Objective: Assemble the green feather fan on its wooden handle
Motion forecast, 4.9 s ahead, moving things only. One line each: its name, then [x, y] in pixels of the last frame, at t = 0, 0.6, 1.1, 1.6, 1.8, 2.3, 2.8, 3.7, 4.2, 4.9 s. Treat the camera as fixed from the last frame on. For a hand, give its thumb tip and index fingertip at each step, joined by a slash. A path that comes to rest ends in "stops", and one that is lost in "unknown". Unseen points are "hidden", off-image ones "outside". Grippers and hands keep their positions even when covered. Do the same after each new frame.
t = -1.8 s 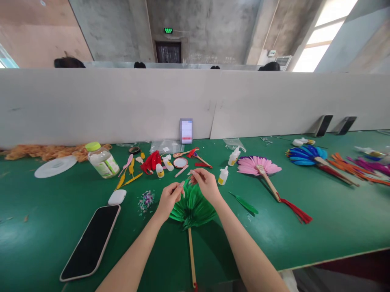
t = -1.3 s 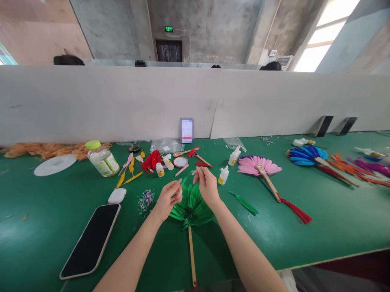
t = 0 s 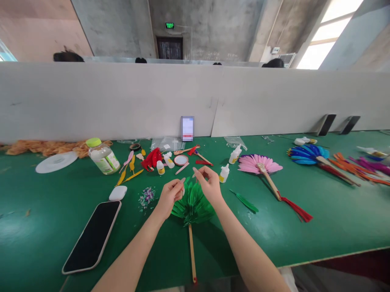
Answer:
single green feather: [188, 178] [182, 175] [172, 184] [166, 178] [170, 181] [174, 181] [176, 176] [174, 179] [172, 184] [168, 180]
left hand: [184, 182]/[182, 192] [176, 181]/[173, 188] [171, 182]/[165, 195] [165, 178]/[161, 189] [169, 180]/[166, 189] [172, 182]/[173, 182] [172, 181]/[170, 186] [171, 176]/[170, 183] [170, 176]/[167, 185] [165, 175]/[166, 180]
right hand: [195, 170]/[197, 179] [200, 166]/[198, 172] [164, 180]/[166, 182] [172, 178]/[170, 174] [173, 177]/[172, 175] [179, 177]/[175, 173] [182, 175]/[180, 175] [185, 178]/[185, 182] [179, 189]/[184, 194] [180, 178]/[180, 185]

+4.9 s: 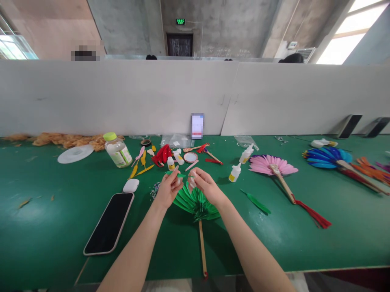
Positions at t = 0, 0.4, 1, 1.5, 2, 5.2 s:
single green feather: [180, 175] [174, 171] [180, 171] [182, 172] [183, 174] [171, 167]
left hand: [178, 170]/[179, 174] [173, 167]/[169, 178] [177, 167]/[170, 180] [180, 168]/[176, 178] [182, 171]/[179, 177] [172, 167]/[165, 176]
right hand: [194, 173]/[193, 180] [206, 165]/[208, 171] [194, 168]/[192, 175] [197, 168]/[193, 176] [199, 167]/[197, 179] [175, 178]/[175, 164]

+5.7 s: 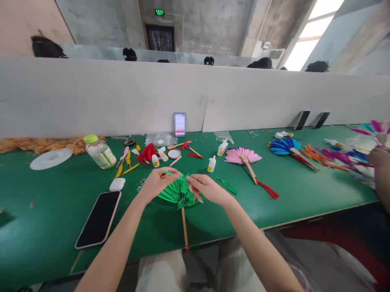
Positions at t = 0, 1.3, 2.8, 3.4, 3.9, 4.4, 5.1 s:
single green feather: [170, 174] [163, 182] hidden hidden hidden hidden hidden
left hand: [178, 175]/[176, 179] [169, 184]/[156, 191] [170, 188]/[162, 194] [150, 191]/[152, 191] [157, 208]/[159, 208] [160, 210]/[163, 210] [162, 189]/[158, 196]
right hand: [186, 178]/[191, 191] [184, 225]/[186, 197] [179, 216]/[180, 193] [179, 204]/[180, 185] [175, 208]/[175, 187] [173, 214]/[173, 190] [174, 216]/[173, 192]

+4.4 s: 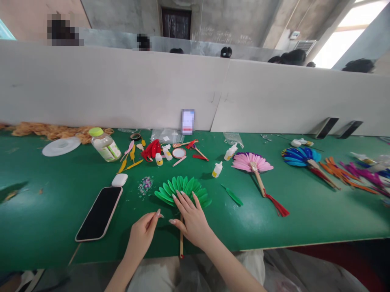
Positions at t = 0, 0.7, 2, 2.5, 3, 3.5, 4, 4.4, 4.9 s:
green feather fan with wooden handle: [182, 204] [182, 204] [186, 202] [193, 205] [197, 201] [197, 196] [189, 201] stops
left hand: [159, 215]/[162, 214] [162, 194]/[158, 199] [182, 230]/[181, 239] [191, 243]/[187, 244] [192, 245]/[194, 244] [191, 239]/[194, 245] [188, 236]/[189, 250] [179, 241]/[176, 249] [182, 221]/[184, 212]
right hand: [172, 222]/[174, 196] [172, 225]/[174, 199] [199, 231]/[187, 228] [192, 224]/[181, 225] [194, 221]/[186, 223] [190, 215]/[189, 220] [184, 214]/[189, 222] [182, 213]/[189, 221] [215, 207]/[208, 200]

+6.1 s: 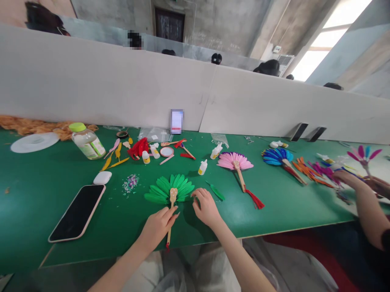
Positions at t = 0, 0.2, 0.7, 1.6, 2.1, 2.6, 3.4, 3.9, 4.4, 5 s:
right hand: [197, 201]/[192, 198] [200, 197]/[193, 192] [198, 201]/[190, 199] [196, 194]/[188, 188] [193, 192]/[185, 186] [192, 191]/[183, 183] [190, 190]/[183, 186] [187, 188]/[178, 184] [183, 187]/[174, 182] [177, 186]/[168, 180]

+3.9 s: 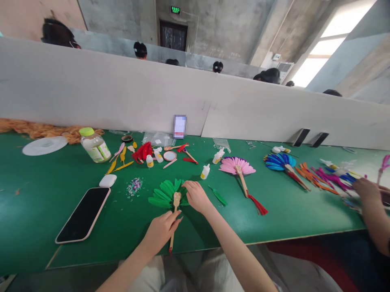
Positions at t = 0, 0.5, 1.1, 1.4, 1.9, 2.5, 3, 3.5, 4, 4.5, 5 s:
right hand: [190, 192]/[181, 188] [186, 191]/[177, 185] [180, 189]/[172, 184] [182, 188]/[175, 184] [175, 190]/[169, 186] [182, 182]/[176, 182] [184, 181]/[179, 180] [184, 182]/[178, 178] stops

